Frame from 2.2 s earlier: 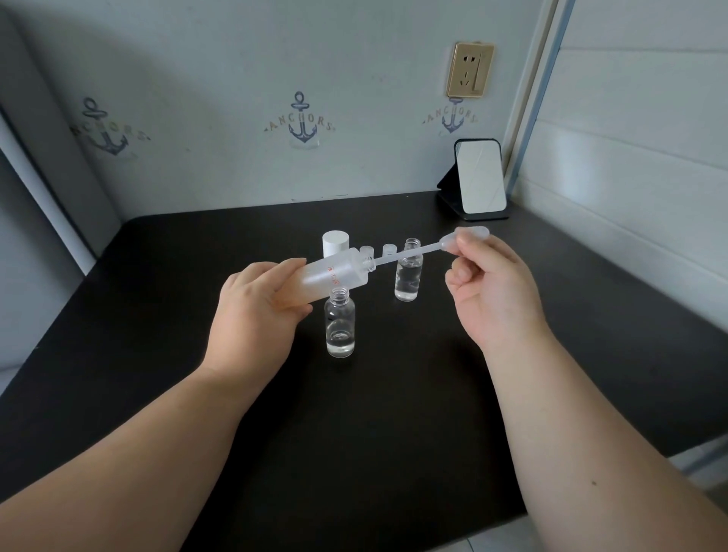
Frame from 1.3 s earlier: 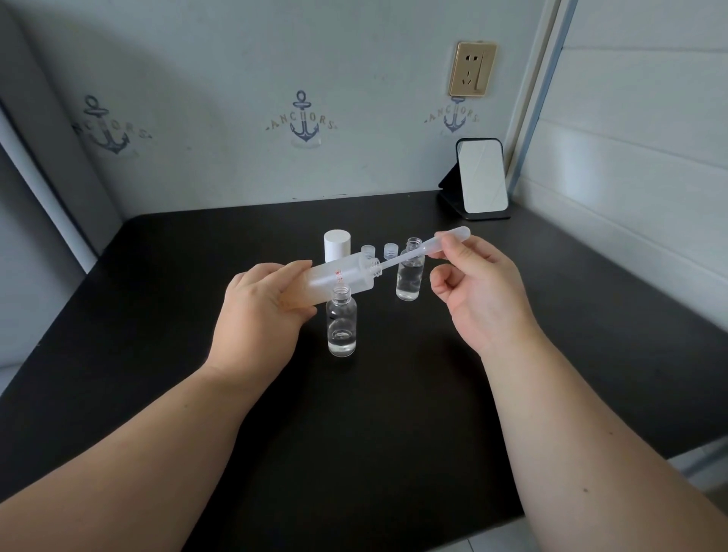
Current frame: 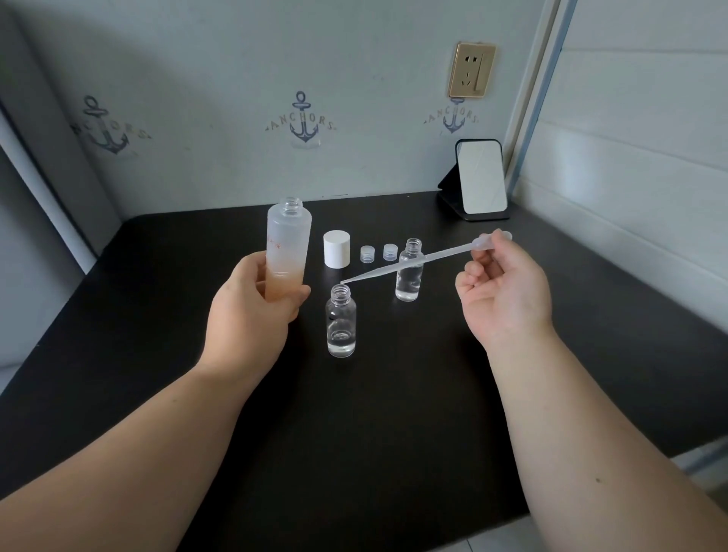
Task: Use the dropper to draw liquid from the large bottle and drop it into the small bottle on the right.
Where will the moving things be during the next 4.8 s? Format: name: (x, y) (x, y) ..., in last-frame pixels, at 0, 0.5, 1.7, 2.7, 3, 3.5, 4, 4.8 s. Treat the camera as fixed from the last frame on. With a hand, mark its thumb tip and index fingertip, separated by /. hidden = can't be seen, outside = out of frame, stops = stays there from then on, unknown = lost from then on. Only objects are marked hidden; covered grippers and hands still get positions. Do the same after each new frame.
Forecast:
large frosted bottle with orange base: (287, 253) (282, 259) (281, 257) (281, 257) (281, 257) (281, 257) (282, 259) (304, 259)
translucent plastic dropper: (429, 257) (431, 258) (430, 258) (431, 260) (432, 260) (430, 251) (421, 251) (428, 230)
left hand: (301, 285)/(277, 258) (306, 281)/(274, 253) (353, 333)/(339, 317) (344, 334)/(342, 311) (345, 333)/(343, 312) (357, 330)/(338, 306) (299, 276)/(256, 237) (315, 290)/(311, 256)

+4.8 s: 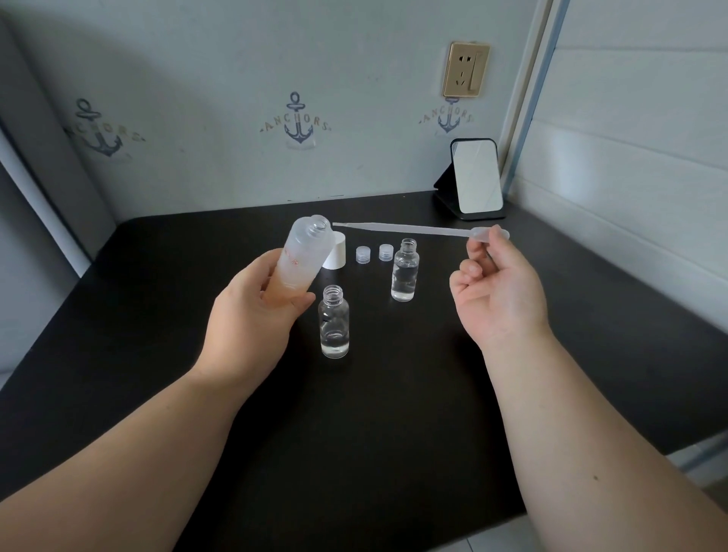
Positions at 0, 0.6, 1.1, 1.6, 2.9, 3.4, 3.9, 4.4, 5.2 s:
large frosted bottle with orange base: (298, 261) (301, 268) (315, 279) (326, 283) (291, 258) (280, 262) stops
translucent plastic dropper: (423, 230) (424, 240) (397, 256) (379, 269) (428, 236) (422, 255) (423, 261) stops
left hand: (309, 291)/(305, 257) (288, 297)/(284, 254) (300, 304)/(295, 257) (304, 303)/(303, 260) (295, 287)/(287, 262) (301, 282)/(274, 254) (280, 271)/(258, 246) (311, 301)/(318, 288) (338, 337)/(338, 322)
right hand: (482, 230)/(480, 236) (481, 230)/(481, 235) (436, 246)/(435, 244) (401, 266)/(393, 266) (485, 233)/(479, 240) (478, 236)/(473, 245) stops

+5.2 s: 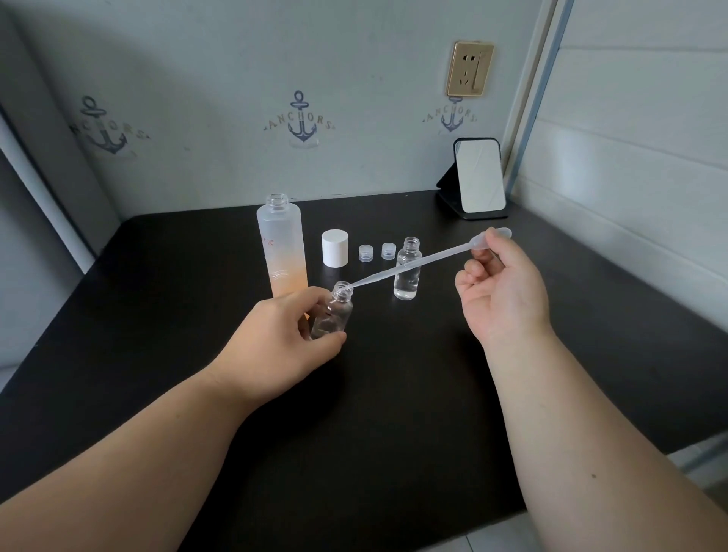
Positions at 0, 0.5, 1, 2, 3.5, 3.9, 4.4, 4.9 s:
large frosted bottle with orange base: (283, 257) (283, 257) (283, 257) (284, 259) (307, 271) (323, 280) stops
translucent plastic dropper: (430, 257) (429, 259) (426, 260) (421, 247) (427, 241) (399, 257) (384, 264) (386, 265)
left hand: (341, 334)/(341, 319) (340, 337)/(342, 320) (341, 336)/(341, 318) (297, 280)/(261, 240) (295, 298)/(291, 262) (307, 305)/(301, 264) (314, 304)/(306, 264) (315, 304)/(305, 265)
right hand: (480, 233)/(478, 243) (477, 236)/(478, 242) (475, 235)/(478, 239) (480, 234)/(476, 240) (480, 232)/(487, 236) (435, 248)/(436, 245) (407, 261)/(399, 262) (411, 255)/(402, 255)

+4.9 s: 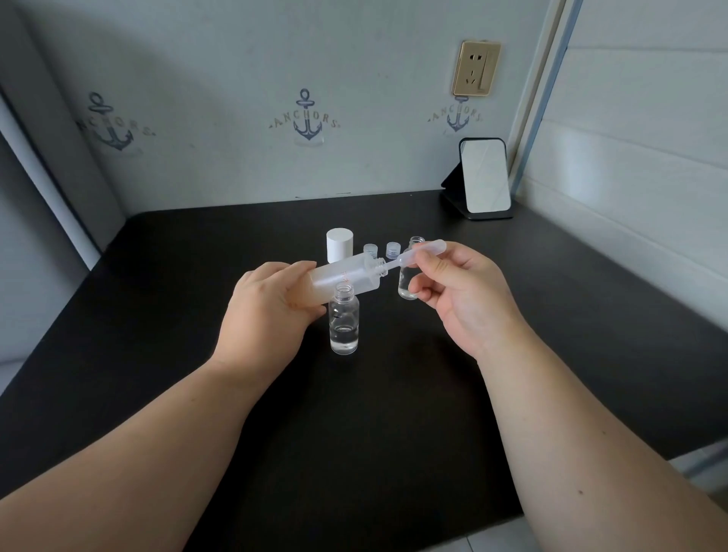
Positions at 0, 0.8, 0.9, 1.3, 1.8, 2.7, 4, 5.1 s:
large frosted bottle with orange base: (333, 280) (318, 267) (312, 262) (287, 246) (281, 255) stops
translucent plastic dropper: (391, 264) (426, 241) (434, 238) (436, 240) (431, 258) (433, 259) (436, 259) (431, 250)
left hand: (319, 302)/(310, 263) (303, 296)/(291, 253) (301, 291)/(290, 252) (303, 278)/(289, 268) (307, 276)/(277, 257) (359, 338)/(351, 296) (357, 336)/(357, 303) (310, 276)/(320, 280)
right hand: (417, 255)/(408, 254) (480, 236)/(471, 239) (489, 234)/(489, 239) (490, 236)/(489, 243) (485, 237)/(481, 245) stops

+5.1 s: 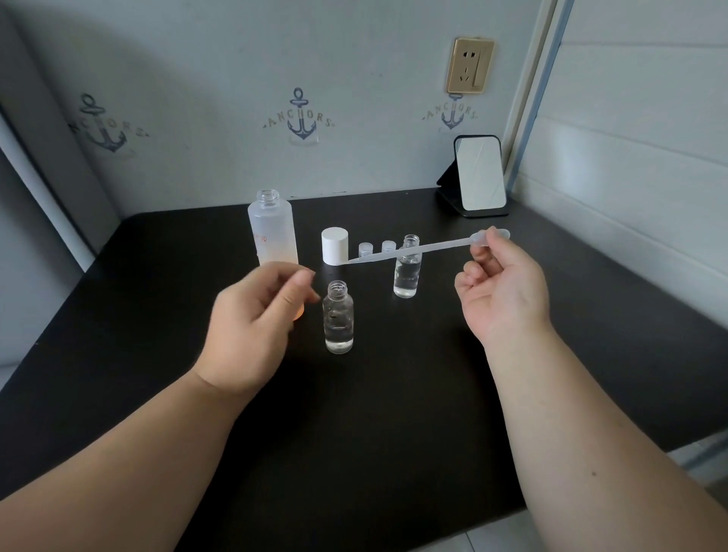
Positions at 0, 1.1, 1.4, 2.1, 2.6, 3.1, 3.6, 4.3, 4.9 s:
large frosted bottle with orange base: (274, 246) (305, 258) (305, 260) (328, 277) (331, 278) (326, 278) (310, 269) (277, 254) (272, 253)
translucent plastic dropper: (425, 248) (427, 226) (431, 232) (390, 259) (384, 262) (399, 256) (425, 241) (423, 254) (426, 256)
left hand: (303, 275)/(313, 279) (313, 290)/(309, 253) (298, 292)/(296, 255) (306, 301)/(304, 258) (309, 301)/(305, 259) (306, 302)/(301, 259) (295, 298)/(284, 253) (299, 278)/(269, 252) (260, 269)/(247, 240)
right hand: (479, 233)/(477, 238) (485, 225)/(492, 230) (486, 228)/(489, 233) (424, 251)/(427, 247) (405, 258)/(399, 258) (435, 241)/(427, 242) (477, 231)/(472, 236) (477, 233)/(474, 241) (477, 232)/(472, 243)

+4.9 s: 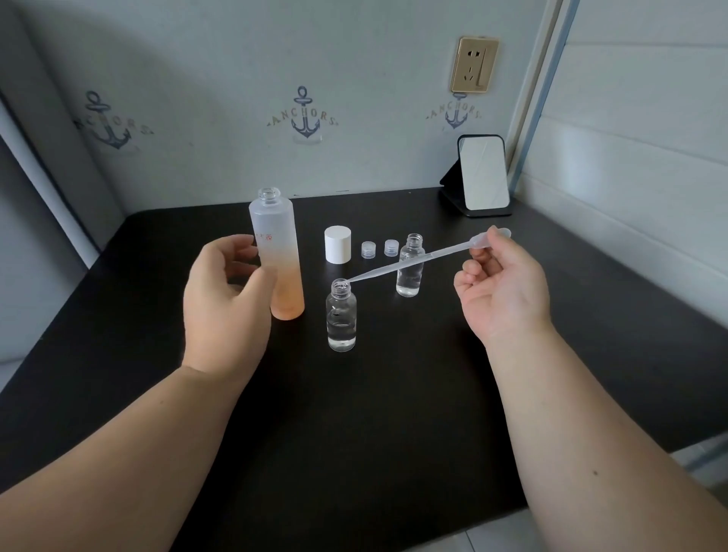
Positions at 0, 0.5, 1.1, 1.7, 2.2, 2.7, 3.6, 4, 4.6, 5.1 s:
large frosted bottle with orange base: (278, 254) (278, 254) (278, 254) (278, 254) (278, 254) (278, 254) (289, 248) (305, 255) (310, 268) (329, 275)
translucent plastic dropper: (429, 255) (430, 256) (432, 255) (432, 254) (431, 256) (429, 247) (423, 229) (428, 222) (428, 239) (386, 260)
left hand: (264, 266)/(251, 237) (353, 320)/(348, 291) (352, 327)/(347, 301) (353, 328)/(349, 303) (355, 329)/(354, 299) (362, 336)/(347, 306) (306, 277)/(290, 259) (311, 285)/(306, 255) (296, 294)/(296, 257) (312, 296)/(311, 260)
right hand: (481, 232)/(476, 243) (481, 232)/(478, 242) (482, 231)/(482, 240) (480, 232)/(480, 236) (478, 236)/(480, 236) (483, 231)/(483, 238) (481, 227)/(485, 234) (489, 223)/(493, 230) (479, 232)/(481, 233) (410, 256)/(408, 254)

